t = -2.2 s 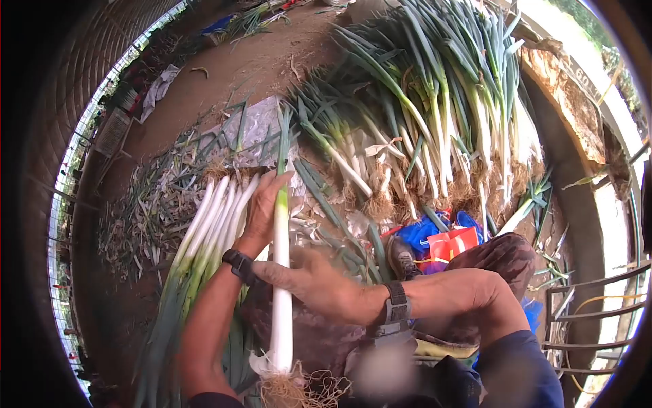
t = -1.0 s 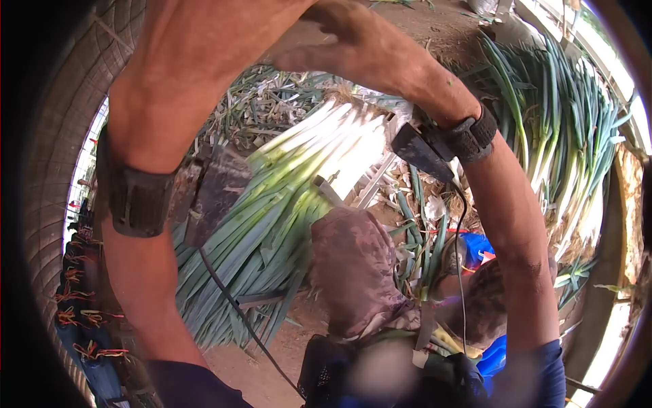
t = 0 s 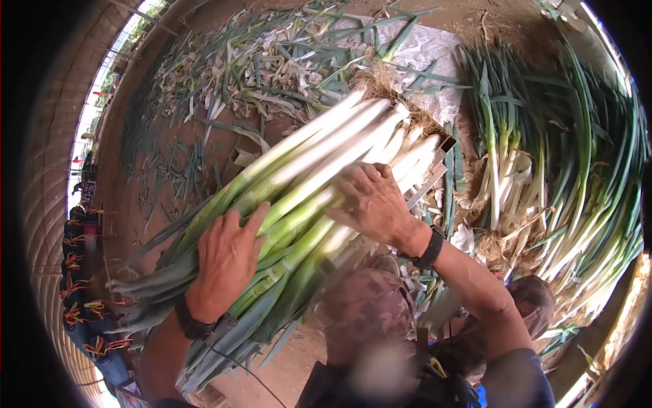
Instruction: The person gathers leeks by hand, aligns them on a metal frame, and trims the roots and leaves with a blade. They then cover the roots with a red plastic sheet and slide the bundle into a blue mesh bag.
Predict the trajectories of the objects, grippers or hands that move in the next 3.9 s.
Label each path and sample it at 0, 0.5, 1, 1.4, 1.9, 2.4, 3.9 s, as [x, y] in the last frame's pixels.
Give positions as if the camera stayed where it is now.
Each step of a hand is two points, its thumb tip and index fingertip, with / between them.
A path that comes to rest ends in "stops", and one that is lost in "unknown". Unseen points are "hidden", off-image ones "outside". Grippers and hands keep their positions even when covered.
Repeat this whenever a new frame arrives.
bundle of peeled leeks: [290, 214] [290, 219] [282, 218] [268, 234] [281, 224] [281, 220] [289, 223]
left hand: [257, 239]/[262, 200] [278, 216]/[286, 188] [275, 225]/[258, 185] [215, 244]/[197, 225] [249, 230]/[226, 188] [214, 146]/[216, 156] [285, 383]/[261, 298]
right hand: [329, 212]/[338, 180] [336, 212]/[340, 181] [336, 183]/[328, 149] [338, 175]/[330, 154] [336, 176]/[326, 153] [330, 182]/[319, 150] [325, 181]/[322, 148]

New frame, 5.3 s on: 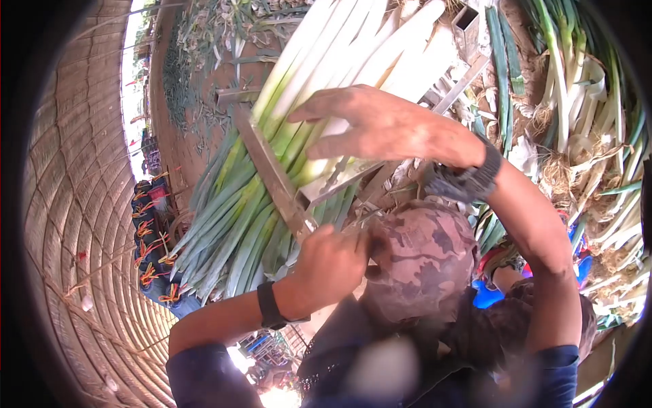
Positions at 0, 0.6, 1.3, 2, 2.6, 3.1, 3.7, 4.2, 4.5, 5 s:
metal clamp bar: [270, 171] [280, 170] [298, 166] [284, 162] [272, 193] [278, 162] [275, 179] [285, 184] [290, 194] [280, 180]
left hand: [354, 255]/[361, 241] [372, 250]/[370, 246] [394, 250]/[397, 242] [386, 228]/[387, 228] [376, 240]/[371, 243] [384, 239]/[391, 225] [381, 234]/[374, 229] [391, 230]/[381, 226] [379, 241]/[378, 236] [354, 266]/[349, 260]
right hand: [315, 154]/[297, 115] [295, 122]/[340, 127] [270, 133]/[308, 141] [305, 140]/[348, 138] [338, 184]/[337, 136] [255, 199]/[262, 172] [259, 201]/[275, 173] [352, 114]/[343, 102] [521, 152]/[533, 159] [505, 125]/[514, 125]

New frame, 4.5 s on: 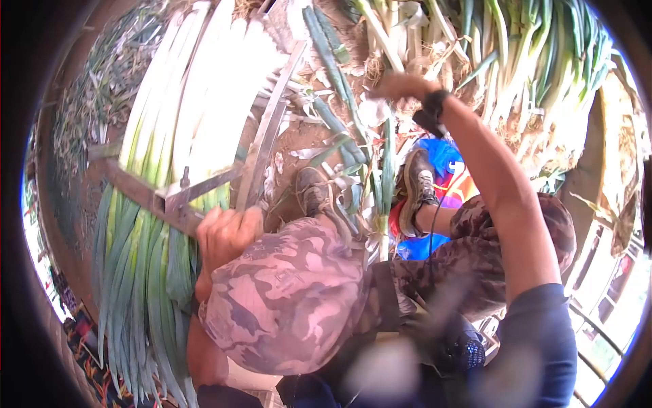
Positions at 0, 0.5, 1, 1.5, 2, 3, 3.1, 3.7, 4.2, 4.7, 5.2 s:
metal clamp bar: [151, 199] [149, 213] [148, 223] [146, 223] [144, 213] [143, 210] [154, 230] stops
metal end plate with prongs: [248, 1] [248, 1] [259, 27] outside outside outside stops
red plastic sheet: [456, 189] [456, 189] [456, 189] [456, 189] [456, 189] [456, 189] [456, 189] [464, 184] [523, 279] [514, 280] [499, 260]
left hand: [260, 223]/[256, 217] [256, 274]/[247, 270] [263, 282]/[254, 262] [257, 274]/[253, 259] [263, 263]/[253, 245] [204, 243]/[199, 228] [220, 270]/[213, 251] [489, 346]/[491, 336] [517, 284]/[528, 241] [529, 299]/[531, 283] [521, 283]/[507, 284]
right hand: [362, 95]/[379, 100] [338, 81]/[347, 81] [293, 44]/[287, 58] outside outside [503, 264]/[498, 256] [492, 247]/[489, 240] [487, 205]/[484, 204] [555, 297]/[553, 285] [555, 302]/[555, 288] [548, 285]/[555, 275]

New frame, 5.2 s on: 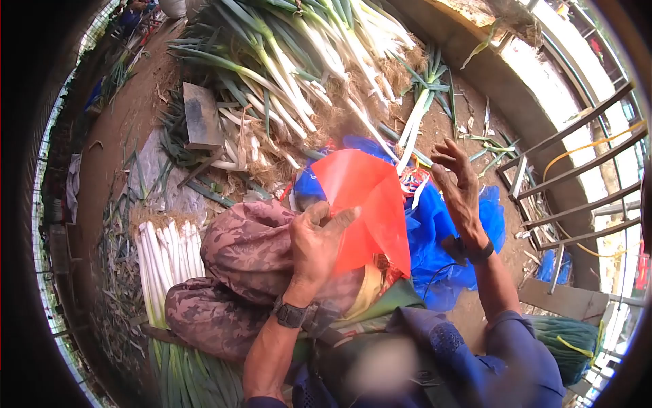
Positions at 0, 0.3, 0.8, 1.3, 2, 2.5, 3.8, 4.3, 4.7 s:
red plastic sheet: [365, 209] [345, 204] [380, 221] [410, 240] [391, 230] [354, 181] [213, 194] [129, 207] [98, 224]
left hand: [353, 211]/[334, 228] [362, 229]/[359, 232] [412, 297]/[414, 294] [412, 276]/[404, 259] [333, 215]/[328, 221] [282, 212]/[278, 209] [167, 230]/[154, 229] [94, 277]/[88, 278] [86, 298]/[74, 284]
right hand: [432, 168]/[433, 150] [395, 205]/[369, 215] [418, 218]/[404, 214] [407, 222]/[402, 209] [394, 205]/[389, 202] [420, 146]/[416, 132] [263, 154]/[260, 90] [115, 138]/[110, 131] [82, 176]/[88, 177]

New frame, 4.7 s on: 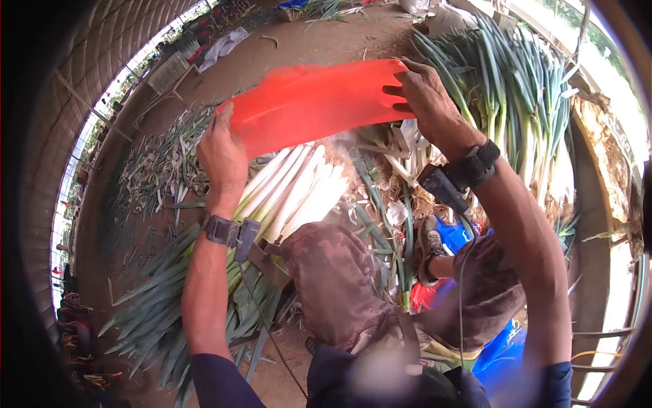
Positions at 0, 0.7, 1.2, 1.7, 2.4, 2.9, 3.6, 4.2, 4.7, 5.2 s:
red plastic sheet: [316, 102] [325, 125] [308, 161] [322, 170] [312, 148] [298, 145] [347, 172] stops
pile of blue mesh bags: [499, 352] hidden hidden hidden hidden hidden hidden hidden [510, 359] [509, 341]
left hand: [226, 131]/[228, 106] [280, 107]/[276, 111] [277, 147]/[275, 151] [289, 143]/[289, 151] [285, 136]/[288, 127] [267, 148]/[277, 135] [265, 165]/[261, 164] [385, 168]/[393, 154] [435, 208]/[441, 190] [427, 210]/[429, 191]
right hand: [393, 66]/[380, 71] [357, 134]/[354, 129] [337, 168]/[333, 176] [351, 187]/[350, 188] [337, 146]/[337, 154] [320, 152]/[333, 152] [312, 210]/[308, 206] [511, 267]/[524, 221] [505, 339]/[507, 345] [529, 339]/[520, 345]

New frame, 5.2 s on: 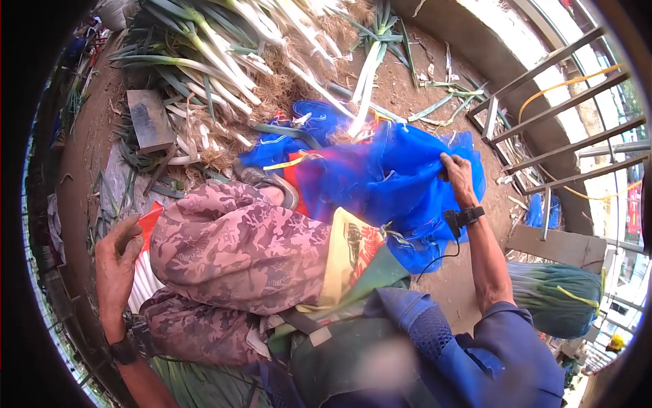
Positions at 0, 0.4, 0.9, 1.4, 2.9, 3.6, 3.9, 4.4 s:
pile of blue mesh bags: [418, 178] [455, 142] [436, 187] stops
blue mesh bag with red rim: hidden hidden hidden [425, 161] [249, 169] [207, 154] [205, 198] [156, 172]
left hand: [138, 239]/[134, 217] [143, 228]/[139, 208] [146, 230]/[143, 212] [158, 249]/[149, 218] unknown
right hand: [442, 153]/[440, 165] [515, 129]/[507, 130] [424, 216]/[440, 200] [434, 170]/[438, 171] [335, 258]/[317, 251] [331, 56]/[326, 9] [151, 151]/[146, 129] [221, 119]/[201, 111]

